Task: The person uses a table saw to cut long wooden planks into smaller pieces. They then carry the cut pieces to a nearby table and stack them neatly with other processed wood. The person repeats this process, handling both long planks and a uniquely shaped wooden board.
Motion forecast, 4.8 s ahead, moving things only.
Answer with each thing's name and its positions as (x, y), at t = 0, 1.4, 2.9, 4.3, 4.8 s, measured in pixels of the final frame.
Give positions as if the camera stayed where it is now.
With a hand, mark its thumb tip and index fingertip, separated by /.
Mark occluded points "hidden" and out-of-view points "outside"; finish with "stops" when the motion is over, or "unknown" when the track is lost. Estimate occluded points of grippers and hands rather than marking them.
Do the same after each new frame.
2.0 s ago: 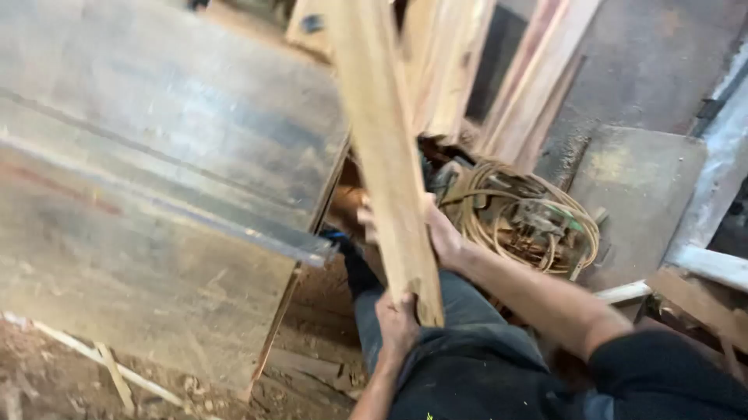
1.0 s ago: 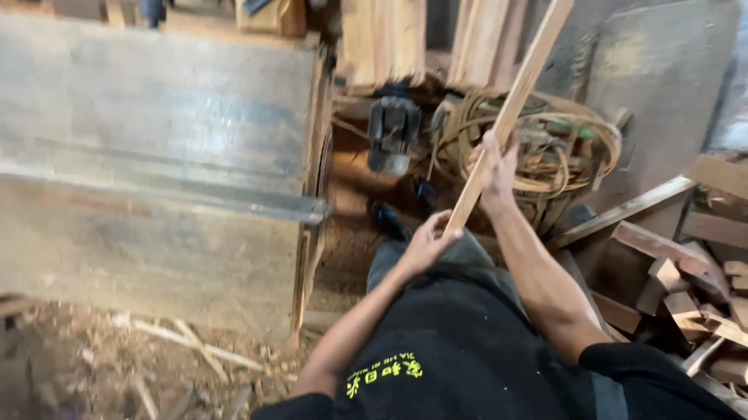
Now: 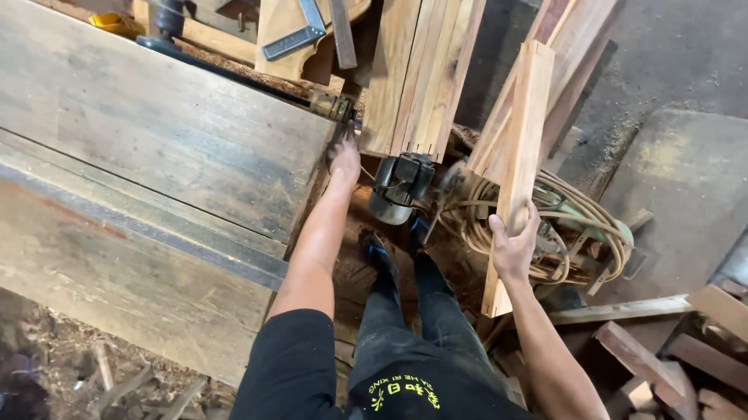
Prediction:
light wooden plank with slotted ends: (519, 181) (287, 182) (378, 228) outside outside
left hand: (350, 143)/(348, 132) (277, 208)/(303, 190) (331, 257)/(325, 217) (275, 310)/(317, 285) (460, 397)/(464, 381)
right hand: (491, 214)/(529, 199) (440, 317)/(441, 302) (372, 349)/(412, 305) outside outside

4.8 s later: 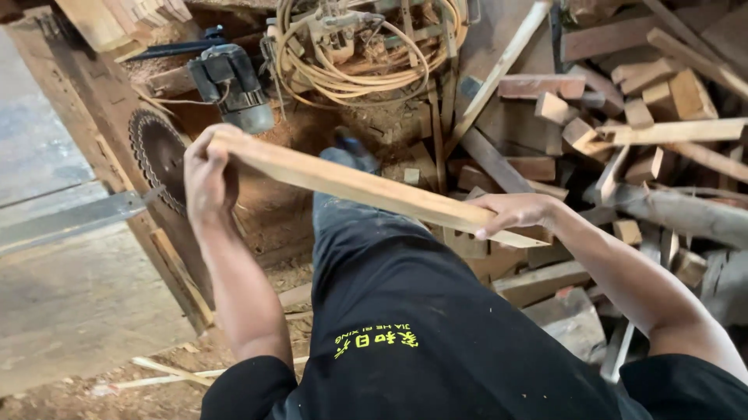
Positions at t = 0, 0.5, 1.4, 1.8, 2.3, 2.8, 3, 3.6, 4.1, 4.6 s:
light wooden plank with slotted ends: (374, 189) (394, 116) outside outside outside outside outside outside hidden hidden
left hand: (230, 142)/(238, 133) (248, 86)/(255, 82) outside outside outside outside outside unknown
right hand: (471, 240)/(456, 228) (486, 159)/(485, 152) outside outside outside outside outside outside unknown

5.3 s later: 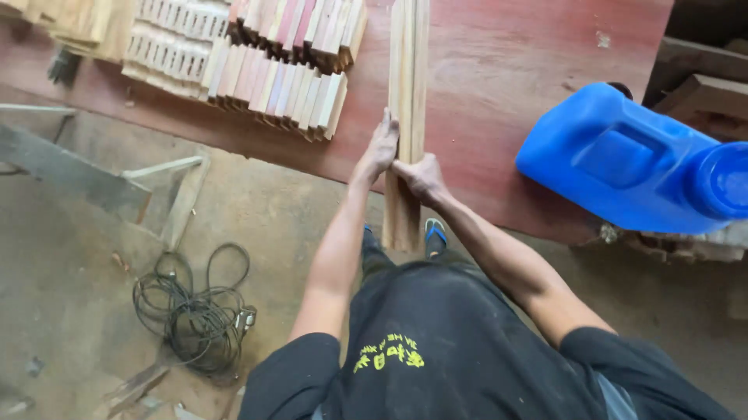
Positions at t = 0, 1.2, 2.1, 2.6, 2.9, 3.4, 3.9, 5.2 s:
light wooden plank with slotted ends: (417, 117) (360, 69) hidden hidden hidden hidden hidden hidden
pale wooden plank with slotted ends: (401, 117) (350, 69) hidden hidden hidden hidden hidden hidden
left hand: (395, 116)/(388, 107) (340, 184)/(319, 170) outside outside outside outside outside outside
right hand: (386, 164)/(395, 164) (337, 139)/(352, 111) (400, 355)/(400, 346) outside outside outside outside outside

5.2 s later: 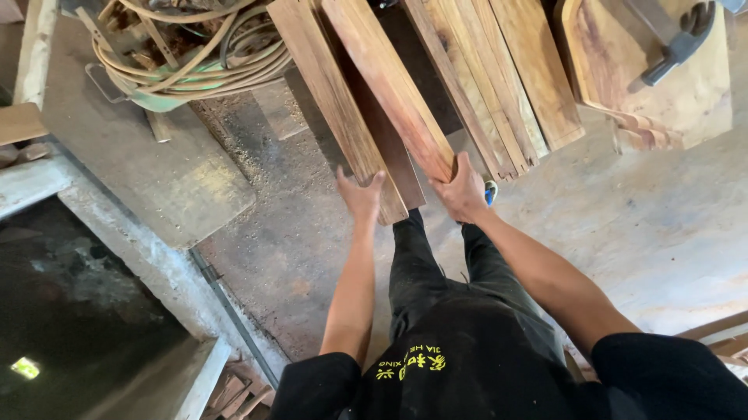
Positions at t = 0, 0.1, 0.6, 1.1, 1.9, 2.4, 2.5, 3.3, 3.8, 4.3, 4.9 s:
reddish wooden plank: (392, 87) (397, 93) (492, 158) (693, 263) outside outside outside outside outside stops
brown dark-grained wooden plank: (337, 111) (337, 109) (339, 125) (452, 131) outside outside outside outside outside outside outside
left hand: (387, 172)/(339, 166) (392, 157)/(341, 151) (377, 146)/(355, 135) (512, 209)/(500, 177) outside outside outside outside outside outside outside
right hand: (427, 182)/(452, 169) (430, 190)/(451, 178) (521, 260)/(545, 243) (655, 356)/(675, 356) outside outside outside outside outside outside outside

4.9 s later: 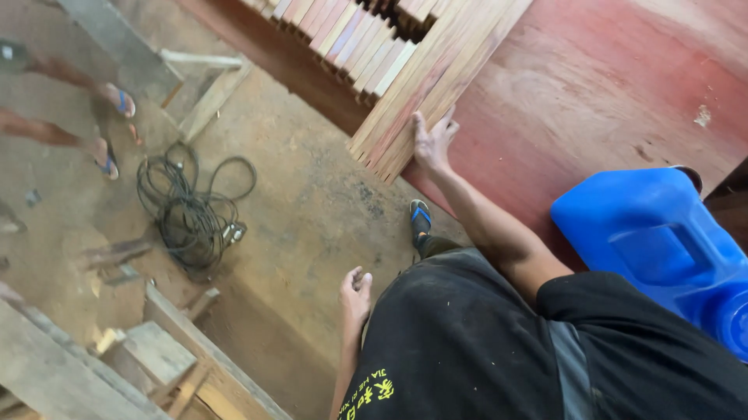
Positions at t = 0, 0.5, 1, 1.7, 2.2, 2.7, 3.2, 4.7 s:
left hand: (369, 276)/(361, 268) (416, 416)/outside outside outside outside outside outside outside
right hand: (413, 116)/(455, 104) (388, 186)/(402, 170) outside/(321, 418) outside outside outside outside outside

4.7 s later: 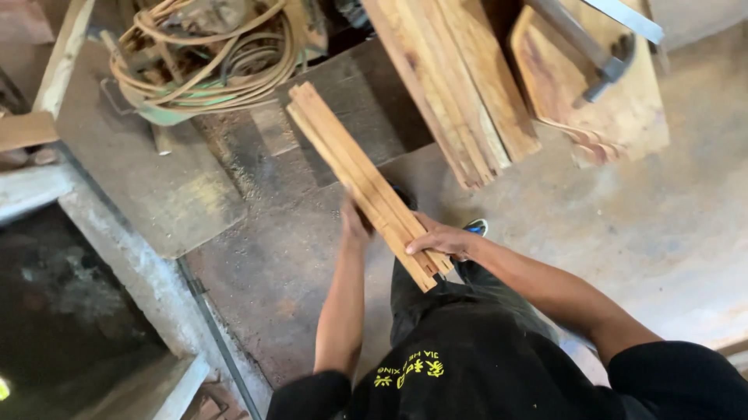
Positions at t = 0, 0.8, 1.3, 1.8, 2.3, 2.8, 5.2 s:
bundle of wooden planks: (368, 187) (656, 204) outside outside outside outside hidden
left hand: (350, 194)/(376, 186) (691, 234)/(653, 196) outside outside outside outside (640, 313)/(621, 304)
right hand: (406, 262)/(403, 218) (712, 361)/(724, 279) outside outside outside outside outside

